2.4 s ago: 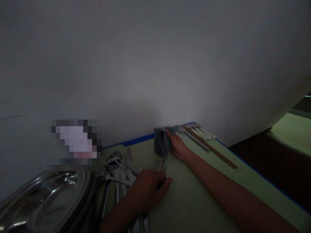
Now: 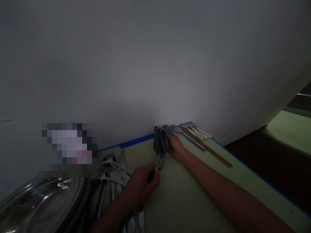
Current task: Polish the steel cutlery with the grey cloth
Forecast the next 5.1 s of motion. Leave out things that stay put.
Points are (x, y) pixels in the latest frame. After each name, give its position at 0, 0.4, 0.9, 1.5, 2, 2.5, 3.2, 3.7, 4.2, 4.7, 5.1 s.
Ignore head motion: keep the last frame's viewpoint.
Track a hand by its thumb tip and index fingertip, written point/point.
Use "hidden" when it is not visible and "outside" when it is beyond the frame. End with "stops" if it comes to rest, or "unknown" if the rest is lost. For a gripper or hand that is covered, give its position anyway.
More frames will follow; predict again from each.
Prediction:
grey cloth: (162, 139) (165, 138) (160, 143) (158, 161) (159, 140) (174, 135) (150, 150) (161, 140) (142, 140) (159, 140) (148, 143)
long steel spoon: (158, 161) (160, 161) (159, 154) (150, 148) (140, 135) (146, 133) (147, 143) (149, 136) (146, 135) (143, 137) (146, 137)
left hand: (158, 171)/(156, 180) (159, 176)/(157, 185) (158, 169)/(157, 180) (121, 125)/(125, 131) (100, 135)/(108, 138) (110, 144)/(113, 130) (127, 145)/(126, 158) (118, 141)/(121, 150) (127, 138)/(129, 144) (110, 139)/(116, 149) (127, 138)/(130, 139)
right hand: (162, 131)/(162, 133) (168, 128)/(165, 131) (158, 133)/(159, 138) (144, 153)/(143, 155) (148, 136)/(149, 140) (160, 130)/(164, 136) (139, 147)/(140, 149) (153, 136)/(154, 139) (131, 135)/(138, 142) (150, 137)/(152, 139) (140, 138)/(140, 141)

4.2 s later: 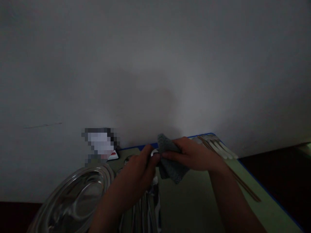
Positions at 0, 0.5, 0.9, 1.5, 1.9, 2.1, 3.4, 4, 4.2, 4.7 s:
grey cloth: (172, 161) (187, 162) (176, 164) (172, 161) (189, 155) (187, 163) (159, 138) (167, 136) (168, 136) (163, 135)
long steel spoon: (176, 155) (172, 157) (174, 156) (172, 152) (169, 147) (171, 152) (132, 145) (144, 154) (146, 155) (140, 156)
left hand: (158, 156)/(158, 160) (144, 158)/(147, 166) (156, 155)/(158, 155) (139, 148)/(139, 148) (131, 146)/(130, 145) (137, 148)/(137, 145) (136, 143)/(136, 154) (146, 158)/(146, 166) (147, 159)/(148, 166) (143, 155)/(144, 163)
right hand: (162, 156)/(166, 160) (179, 158)/(178, 156) (169, 157)/(167, 157) (164, 157)/(162, 156) (179, 151)/(183, 153) (175, 157)/(179, 159) (169, 126)/(160, 130) (169, 126)/(165, 125) (170, 125)/(163, 123) (175, 124)/(167, 122)

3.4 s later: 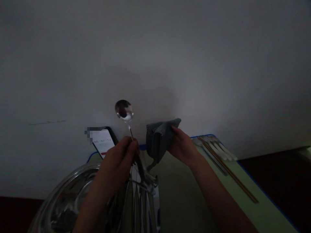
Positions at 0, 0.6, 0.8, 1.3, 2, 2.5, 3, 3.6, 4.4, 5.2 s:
grey cloth: (160, 137) (167, 136) (168, 136) (164, 135) (163, 134) (177, 128) (162, 136) (177, 138) (183, 146) (170, 154)
long steel spoon: (134, 144) (145, 153) (147, 154) (141, 155) (154, 156) (159, 153) (160, 145) (168, 169) (163, 184) (162, 172)
left hand: (137, 142)/(137, 153) (146, 157)/(147, 164) (148, 158)/(148, 165) (144, 154)/(144, 162) (153, 160)/(156, 162) (153, 165)/(154, 169) (151, 158)/(154, 161) (153, 211)/(162, 176) outside (138, 218)/(130, 232)
right hand: (170, 126)/(161, 130) (170, 126)/(166, 125) (170, 125)/(164, 123) (176, 124)/(167, 122) (161, 134)/(160, 131) (184, 121)/(177, 123) (167, 129)/(161, 130) (186, 129)/(184, 125) (195, 135)/(187, 131) (175, 142)/(172, 143)

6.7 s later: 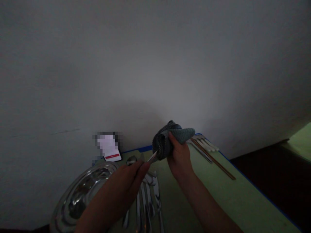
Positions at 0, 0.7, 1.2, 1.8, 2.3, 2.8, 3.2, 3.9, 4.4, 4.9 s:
grey cloth: (168, 138) (173, 135) (165, 138) (170, 168) (161, 176) (173, 147) (173, 136) (172, 135) (162, 144) (172, 164)
long steel spoon: (157, 153) (158, 149) (153, 151) (156, 165) (155, 167) (158, 152) (159, 148) (156, 143) (150, 147) (153, 161)
left hand: (145, 169)/(147, 176) (140, 170)/(138, 185) (140, 168)/(140, 180) (138, 169)/(133, 183) (148, 171)/(147, 182) (135, 161)/(129, 175) (149, 153)/(147, 165) (141, 154)/(140, 165) (144, 153)/(142, 166) (134, 164)/(127, 178)
right hand: (170, 132)/(171, 130) (178, 127)/(174, 126) (165, 133)/(163, 131) (170, 165)/(164, 169) (162, 173)/(159, 179) (168, 142)/(167, 141) (181, 130)/(172, 129) (175, 128)/(171, 131) (165, 133)/(162, 135) (165, 160)/(164, 159)

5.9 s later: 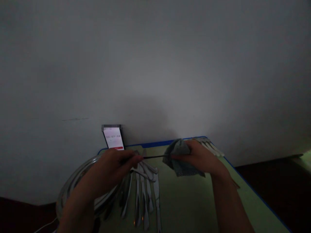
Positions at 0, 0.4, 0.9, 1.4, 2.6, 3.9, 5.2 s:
grey cloth: (180, 159) (171, 143) (179, 137) (177, 142) (187, 136) (181, 139) (186, 148)
long steel spoon: (163, 156) (171, 137) (163, 141) (162, 149) (176, 160) (178, 149) (166, 148)
right hand: (174, 157)/(173, 157) (178, 131)/(167, 133) (181, 129)/(177, 132) (174, 135)/(174, 138) (202, 127)/(190, 126) (193, 127)/(181, 130) (177, 143)/(179, 144)

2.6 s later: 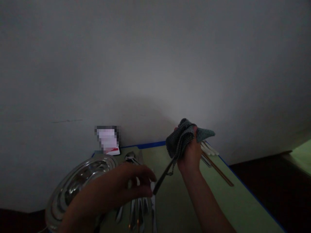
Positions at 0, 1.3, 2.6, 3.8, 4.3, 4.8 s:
grey cloth: (183, 137) (177, 140) (181, 149) (169, 145) (159, 162) (178, 165)
long steel spoon: (173, 161) (174, 150) (162, 150) (169, 145) (159, 157) (156, 153)
left hand: (150, 186)/(153, 182) (161, 176)/(157, 185) (146, 158)/(137, 167) (152, 173)/(151, 186) (145, 146)/(145, 147) (134, 143)/(134, 143)
right hand: (197, 127)/(186, 127) (189, 128)/(177, 131) (173, 144)/(175, 145) (178, 131)/(167, 135) (150, 152)/(150, 159) (168, 160)/(171, 165)

